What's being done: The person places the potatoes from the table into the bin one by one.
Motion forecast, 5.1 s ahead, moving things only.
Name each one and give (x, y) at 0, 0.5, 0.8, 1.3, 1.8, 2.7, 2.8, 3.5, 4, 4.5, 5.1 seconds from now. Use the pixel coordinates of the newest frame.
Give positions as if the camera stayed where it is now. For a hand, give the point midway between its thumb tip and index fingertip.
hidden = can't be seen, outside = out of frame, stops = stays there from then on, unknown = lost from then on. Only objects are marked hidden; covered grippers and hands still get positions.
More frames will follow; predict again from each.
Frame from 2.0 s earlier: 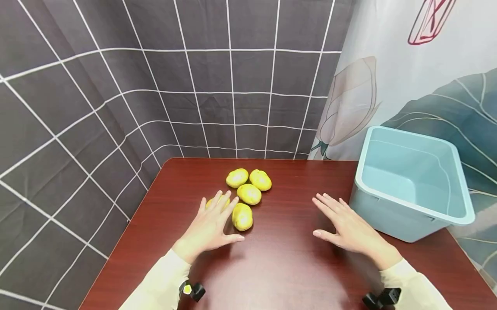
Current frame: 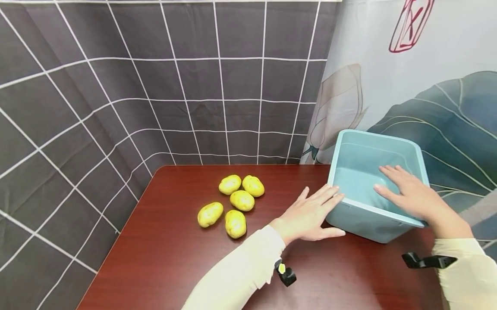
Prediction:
light blue plastic bin: (376, 185) (352, 188) (342, 190) (329, 195) (328, 195) (329, 196) (327, 197) (315, 206) (314, 208) hidden hidden
left hand: (349, 213) (322, 220) (311, 224) (297, 231) (288, 218) (292, 182) (290, 183) (276, 198) (273, 202) (261, 201) (215, 205)
right hand: (383, 178) (357, 186) (345, 191) unknown

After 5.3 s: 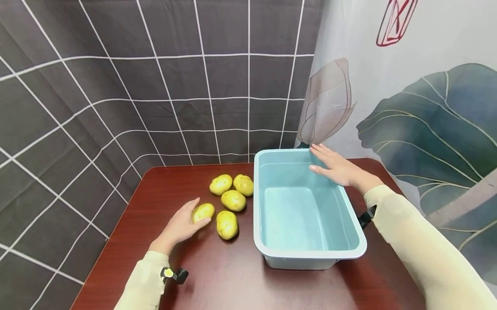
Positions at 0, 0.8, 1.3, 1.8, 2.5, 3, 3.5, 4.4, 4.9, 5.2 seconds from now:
yellow potato: (203, 214) (204, 213) (202, 212) (207, 205) (219, 195) (240, 181) (266, 175) (297, 186) (311, 201) (307, 207)
left hand: (207, 209) (211, 211) (208, 211) (213, 203) (230, 194) (251, 181) (277, 175) (305, 189) (318, 205) (314, 211)

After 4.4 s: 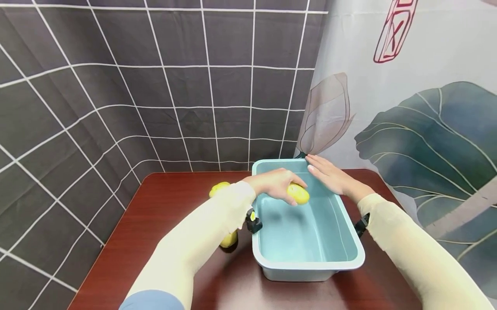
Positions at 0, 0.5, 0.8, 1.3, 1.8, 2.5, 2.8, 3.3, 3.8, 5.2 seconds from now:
yellow potato: (297, 194) (311, 209) (307, 214) (299, 211) (295, 213) (298, 208) stops
left hand: (305, 197) (318, 213) (314, 219) (305, 215) (306, 209) (311, 209) (310, 209) (309, 206) (312, 207) (266, 188)

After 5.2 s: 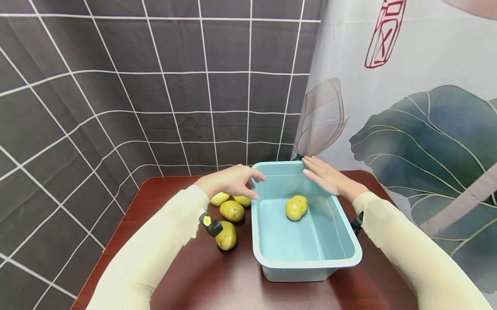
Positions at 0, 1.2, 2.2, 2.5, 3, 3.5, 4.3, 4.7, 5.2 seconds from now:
yellow potato: (226, 235) (226, 235) (226, 233) (227, 232) (227, 232) (228, 232) (229, 224) (230, 214) (241, 203)
left hand: (265, 190) (222, 229) (230, 232) (233, 232) (235, 232) (234, 232) (236, 223) (237, 214) (251, 202)

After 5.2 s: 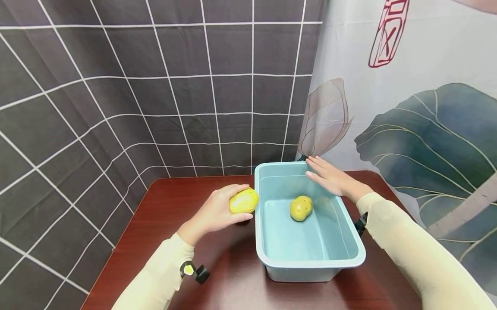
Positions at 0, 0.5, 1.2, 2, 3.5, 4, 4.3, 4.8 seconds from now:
yellow potato: (244, 202) (266, 196) (298, 199) (313, 215) (310, 226) (301, 230) stops
left hand: (254, 202) (276, 198) (308, 200) (322, 220) (319, 230) (322, 226) stops

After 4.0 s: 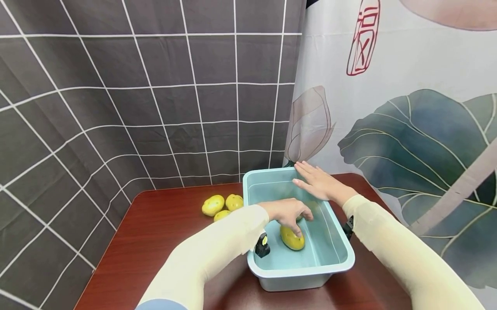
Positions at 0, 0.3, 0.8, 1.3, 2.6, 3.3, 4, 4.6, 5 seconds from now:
yellow potato: (224, 217) (224, 217) (224, 217) (224, 217) (224, 217) (226, 219) (217, 229) (205, 239) (208, 238)
left hand: (311, 230) (312, 228) (311, 226) (305, 225) (226, 215) (232, 217) (223, 228) (212, 239) (218, 239)

